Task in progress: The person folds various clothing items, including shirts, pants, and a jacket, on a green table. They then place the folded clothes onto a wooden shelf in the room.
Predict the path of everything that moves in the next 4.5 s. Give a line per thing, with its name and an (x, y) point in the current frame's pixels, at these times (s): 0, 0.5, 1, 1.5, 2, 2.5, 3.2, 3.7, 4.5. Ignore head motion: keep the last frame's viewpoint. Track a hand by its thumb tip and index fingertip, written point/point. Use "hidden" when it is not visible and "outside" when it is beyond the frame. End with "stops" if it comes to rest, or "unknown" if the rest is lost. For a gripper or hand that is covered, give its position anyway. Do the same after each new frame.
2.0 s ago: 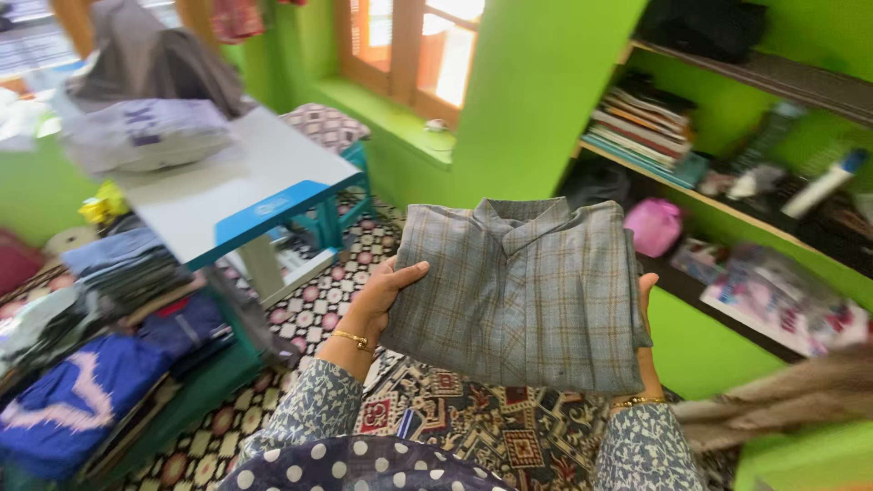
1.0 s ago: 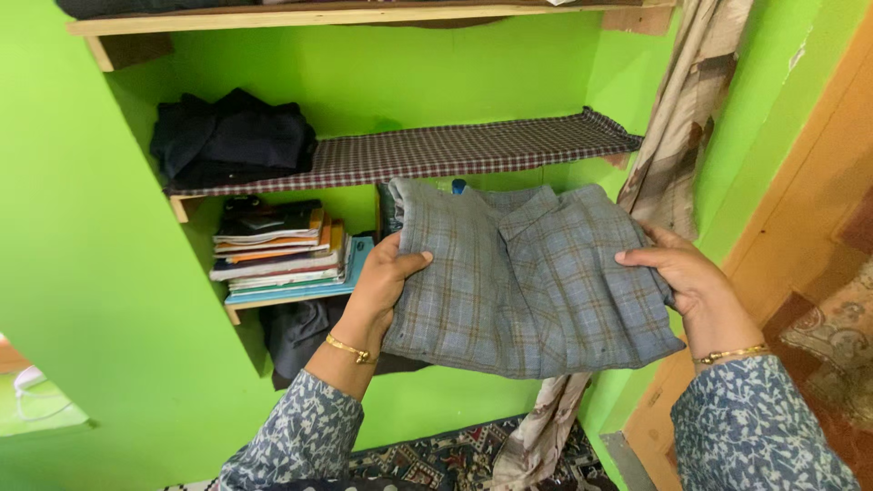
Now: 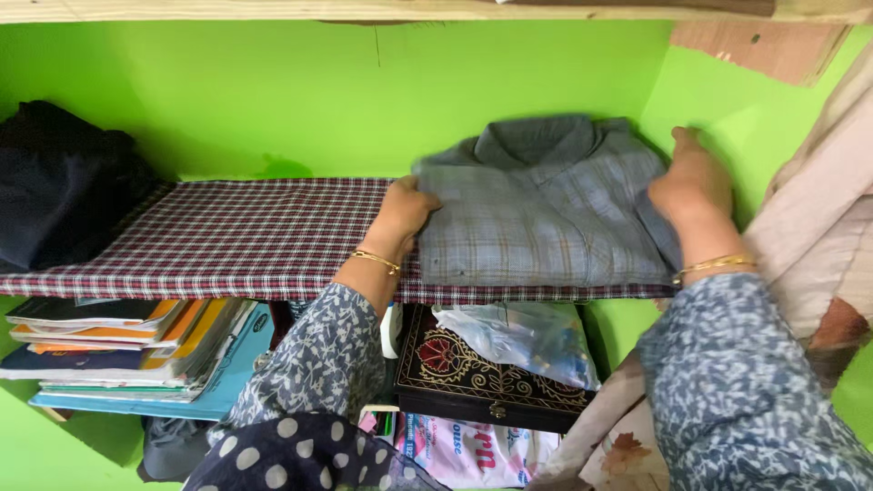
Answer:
gray plaid shirt: (543, 211) (441, 215) stops
left hand: (440, 198)/(440, 182) (405, 207)/(399, 180) (133, 355)/(139, 331) outside unknown
right hand: (669, 186)/(680, 133) (638, 192)/(641, 176) (233, 360)/(218, 347) outside unknown

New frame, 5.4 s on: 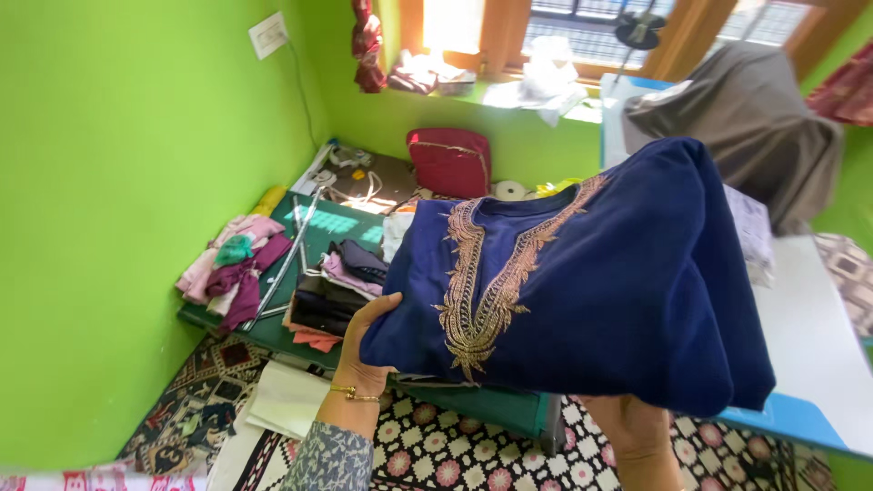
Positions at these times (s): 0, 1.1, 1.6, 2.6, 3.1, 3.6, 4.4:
left hand: (396, 298)/(420, 278) outside unknown

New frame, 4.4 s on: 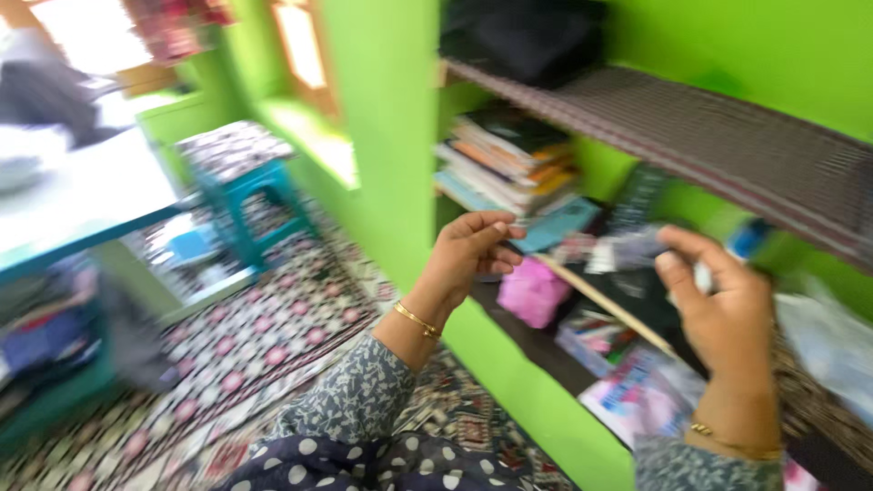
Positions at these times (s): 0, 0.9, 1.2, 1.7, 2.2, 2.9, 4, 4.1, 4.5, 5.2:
left hand: (499, 225)/(510, 219) outside outside outside outside outside outside outside outside outside
right hand: (663, 261)/(667, 240) (66, 316)/(62, 318) outside outside outside outside outside outside outside outside

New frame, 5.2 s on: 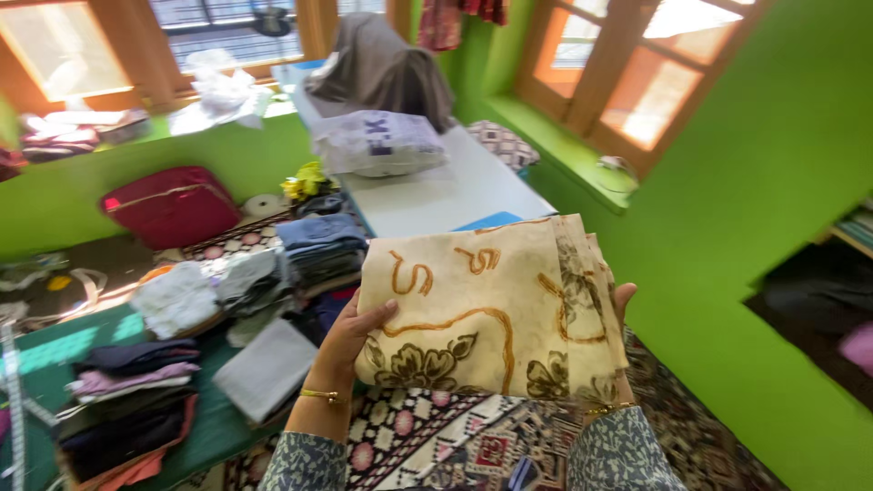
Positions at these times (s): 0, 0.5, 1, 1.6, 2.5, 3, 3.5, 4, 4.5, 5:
cream floral cloth: (484, 311) outside outside outside outside outside outside outside hidden hidden
left hand: (392, 302)/(395, 277) (782, 432)/(776, 407) outside outside outside outside outside outside outside (654, 379)/(655, 370)
right hand: (627, 285)/(572, 256) outside outside outside outside outside outside outside outside (765, 340)/(750, 331)

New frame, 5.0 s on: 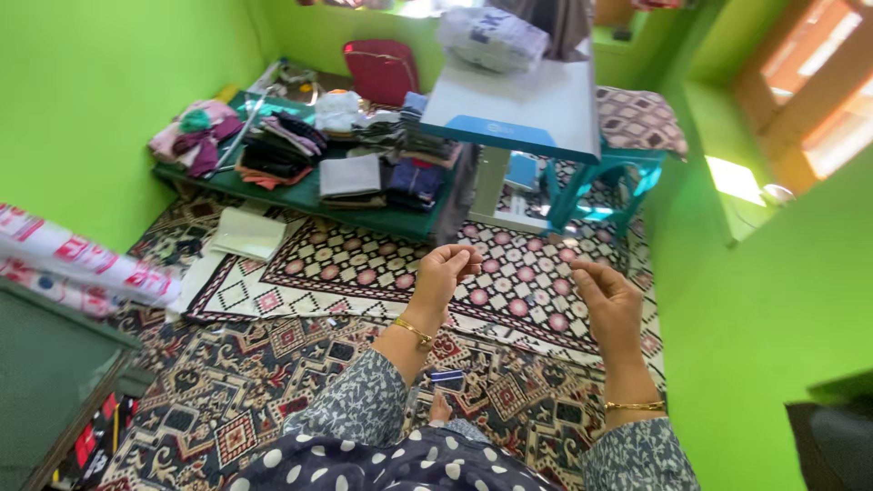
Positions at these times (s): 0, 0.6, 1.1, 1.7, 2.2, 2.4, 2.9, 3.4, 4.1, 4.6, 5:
gray woven cloth: (351, 176) (351, 176) (351, 176) (351, 176) (354, 175) (351, 173) (340, 158) (316, 122) (356, 75) (462, 160) (568, 335)
left hand: (463, 251)/(473, 250) (350, 183)/(356, 181) (319, 133)/(326, 132) (299, 158)/(305, 160) (329, 197)/(319, 199) (329, 193)/(319, 199) (325, 162)/(328, 167) (285, 96)/(293, 97) (314, 33)/(336, 30) (404, 110)/(428, 106) (518, 230)/(539, 240)
right hand: (578, 275)/(575, 266) (426, 175)/(421, 176) (385, 146)/(383, 151) (367, 169)/(367, 172) (372, 179)/(388, 177) (367, 173)/(379, 169) (363, 156)/(367, 152) (354, 132)/(353, 137) (372, 120)/(354, 119) (495, 184)/(521, 177) (608, 416)/(655, 404)

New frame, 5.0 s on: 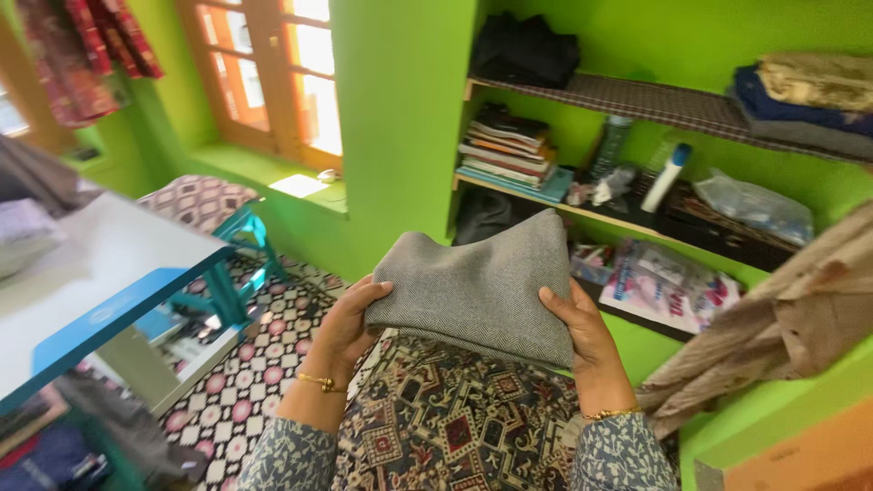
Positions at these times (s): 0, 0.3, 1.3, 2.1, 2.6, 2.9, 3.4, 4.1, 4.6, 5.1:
gray woven cloth: (477, 293) (570, 272) (870, 66) (854, 75) hidden hidden hidden hidden hidden hidden
left hand: (384, 282)/(400, 273) (469, 225)/(487, 231) (811, 48)/(808, 27) (746, 91)/(743, 78) (556, 182)/(552, 179) (463, 221)/(458, 218) (286, 339)/(282, 334) (33, 447)/(26, 443) outside outside
right hand: (545, 291)/(537, 268) (644, 277)/(641, 256) outside unknown

